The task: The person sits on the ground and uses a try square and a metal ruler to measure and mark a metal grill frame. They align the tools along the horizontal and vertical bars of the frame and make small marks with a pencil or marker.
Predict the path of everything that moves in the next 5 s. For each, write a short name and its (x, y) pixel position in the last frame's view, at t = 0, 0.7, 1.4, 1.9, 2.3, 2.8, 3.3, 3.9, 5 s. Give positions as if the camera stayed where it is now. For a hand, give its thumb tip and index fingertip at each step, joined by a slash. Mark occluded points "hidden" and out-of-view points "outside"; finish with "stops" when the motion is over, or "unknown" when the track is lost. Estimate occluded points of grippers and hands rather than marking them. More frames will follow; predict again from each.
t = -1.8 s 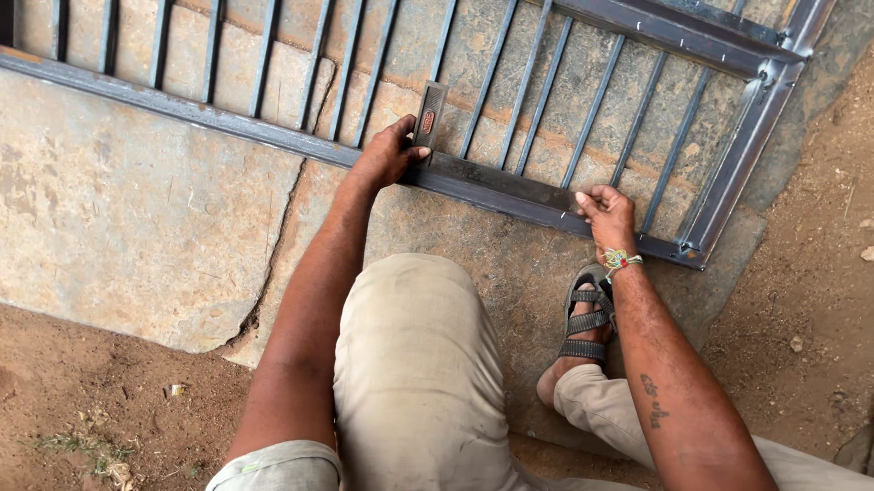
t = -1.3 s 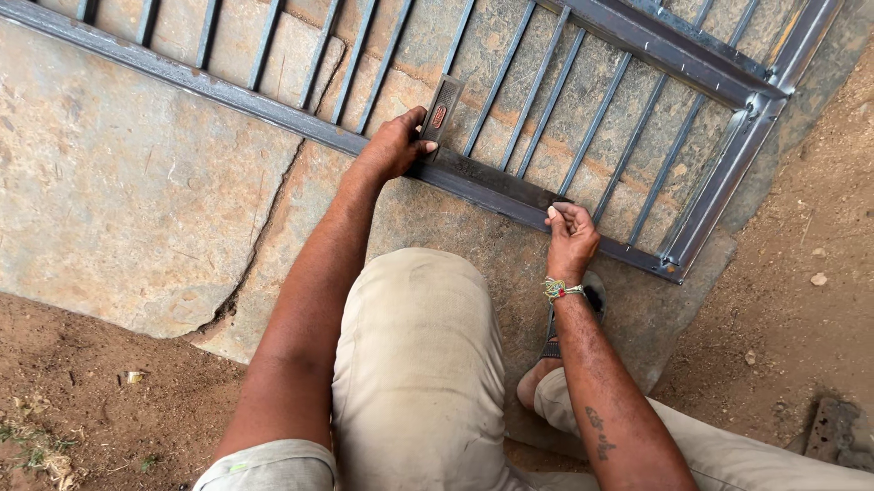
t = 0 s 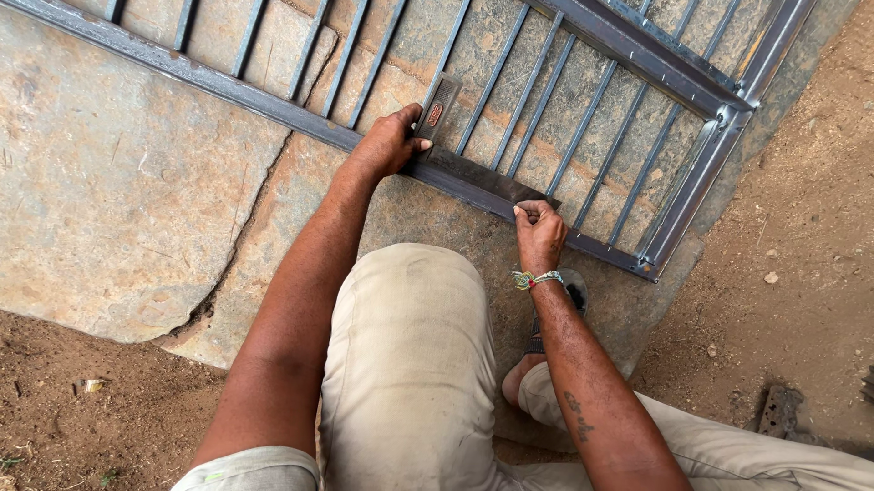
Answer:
small white chalk piece: (516, 210) (516, 208) (515, 205) (513, 206) (485, 196) (481, 192) (480, 190) (450, 175) (444, 172)
right hand: (519, 210)/(522, 208) (518, 206)/(521, 207) (517, 207)/(522, 207) (514, 211)/(516, 208) (487, 195)/(492, 195) (483, 191)/(487, 193) (481, 193)/(484, 194) (452, 173)/(456, 172) (444, 172)/(451, 172)

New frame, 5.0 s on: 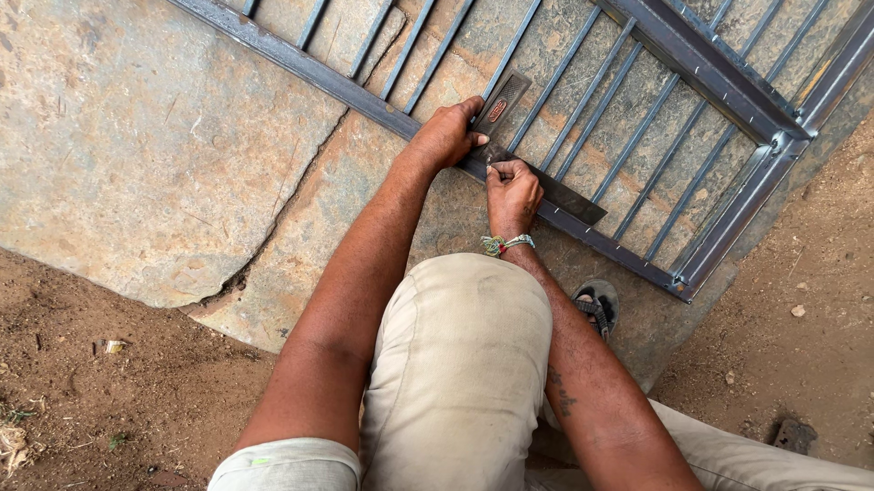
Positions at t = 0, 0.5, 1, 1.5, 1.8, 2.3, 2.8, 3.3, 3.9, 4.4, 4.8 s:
steel try square: (501, 155) (499, 153) (501, 155) (500, 157) (500, 157) (501, 156) (500, 159) (500, 157) (506, 144) (493, 137) (461, 44)
small white chalk piece: (489, 169) (488, 167) (500, 167) (497, 172) (488, 171) (489, 167) (498, 201) (635, 193) outside (679, 239) (612, 150)
right hand: (489, 169)/(496, 170) (487, 170)/(493, 171) (501, 167)/(507, 169) (497, 171)/(502, 174) (490, 171)/(495, 173) (489, 169)/(496, 169) (501, 205)/(505, 207) (636, 191)/(640, 195) outside (684, 243)/(689, 242) (612, 144)/(610, 136)

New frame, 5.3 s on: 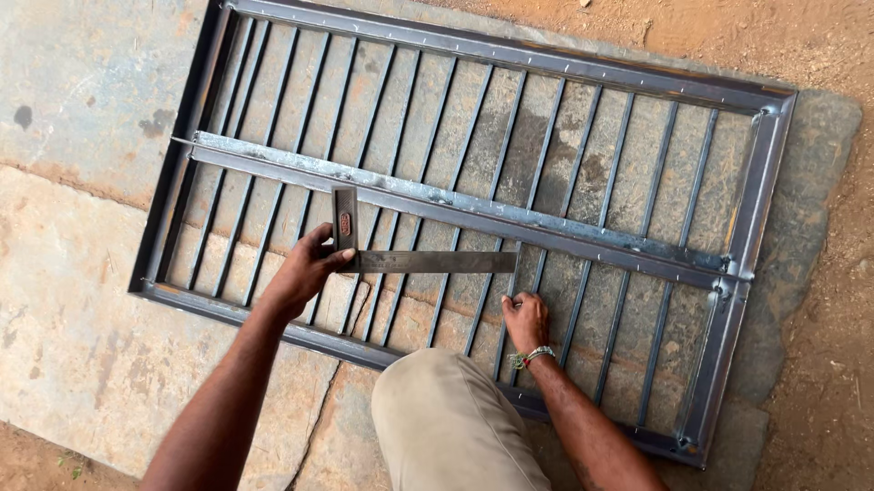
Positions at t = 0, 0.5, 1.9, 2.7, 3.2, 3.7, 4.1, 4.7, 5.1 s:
steel try square: (386, 262) (438, 259) (472, 259) (490, 253) stops
small white chalk piece: (505, 299) (519, 308) (550, 306) (562, 277) (559, 277) (560, 276) (561, 275) (568, 274) (572, 254)
left hand: (348, 249)/(341, 230) (408, 262)/(406, 248) (448, 250)/(448, 234) (466, 243)/(466, 227) stops
right hand: (502, 294)/(514, 305) (519, 306)/(526, 315) (552, 303)/(546, 301) (563, 272)/(560, 269) (560, 275)/(558, 270) (559, 273)/(557, 269) (560, 274)/(558, 268) (569, 280)/(565, 269) (575, 256)/(574, 251)

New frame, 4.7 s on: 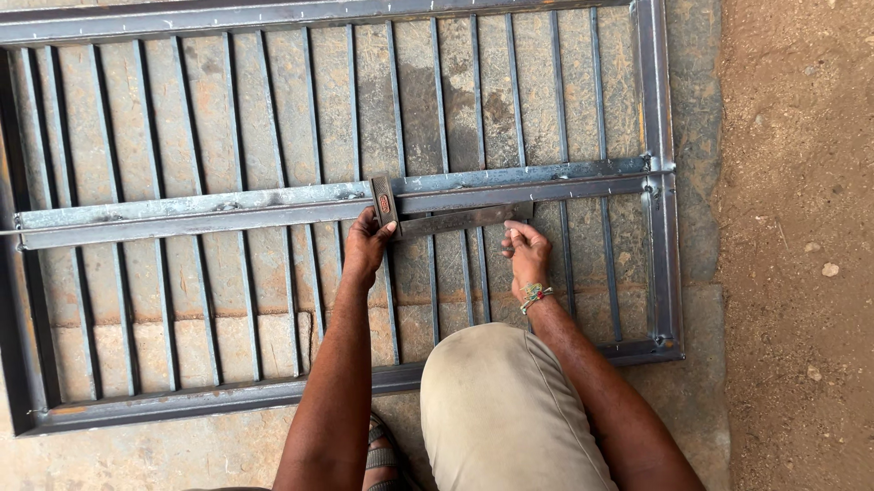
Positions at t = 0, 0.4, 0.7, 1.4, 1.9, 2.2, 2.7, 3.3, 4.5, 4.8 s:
small white chalk piece: (508, 224) (505, 203) (494, 205) (495, 206) (495, 205) (495, 203) (477, 212) (499, 209) stops
right hand: (510, 229)/(503, 220) (508, 203)/(505, 198) (497, 205)/(496, 202) (496, 203)/(495, 201) (497, 202)/(496, 200) (497, 201)/(497, 200) (479, 210)/(479, 206) (501, 208)/(503, 207) stops

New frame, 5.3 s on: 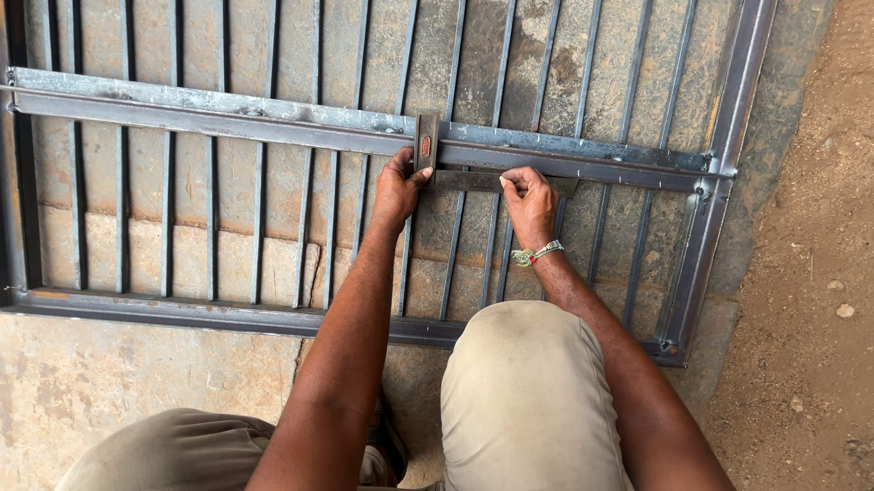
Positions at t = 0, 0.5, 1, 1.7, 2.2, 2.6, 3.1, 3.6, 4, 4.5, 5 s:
small white chalk piece: (503, 180) (497, 177) (497, 177) (499, 175) (498, 172) (499, 169) (500, 166) (466, 173) stops
right hand: (503, 180)/(507, 179) (498, 176)/(501, 176) (497, 175)/(500, 175) (499, 174)/(503, 173) (500, 172)/(502, 171) (501, 169)/(504, 168) (502, 165)/(506, 164) (468, 175)/(473, 172) (465, 171)/(468, 169) stops

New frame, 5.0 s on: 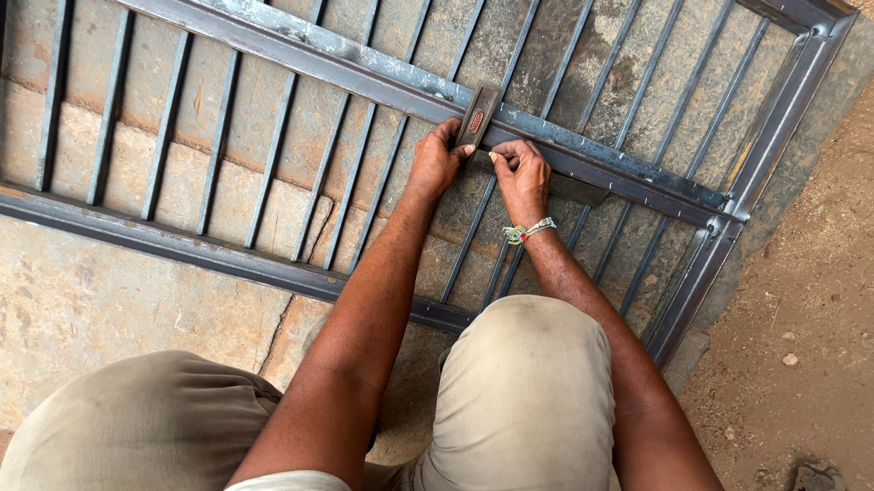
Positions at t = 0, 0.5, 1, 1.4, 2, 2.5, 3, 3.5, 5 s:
steel try square: (485, 161) (488, 161) (486, 161) (485, 161) (487, 170) (349, 189) outside outside (80, 331)
small white chalk piece: (493, 155) (499, 150) (495, 147) (495, 146) (551, 155) (531, 256) (519, 237) (479, 187) hidden
left hand: (473, 148)/(461, 121) (475, 149)/(463, 123) (473, 150)/(464, 125) (473, 152)/(463, 125) (466, 155)/(459, 129) (303, 182)/(300, 156) outside outside outside
right hand: (495, 155)/(498, 156) (500, 149)/(504, 150) (497, 147)/(502, 148) (497, 146)/(503, 148) (553, 157)/(558, 155) (532, 255)/(533, 255) (517, 237)/(521, 236) (479, 183)/(482, 178) (434, 148)/(438, 144)

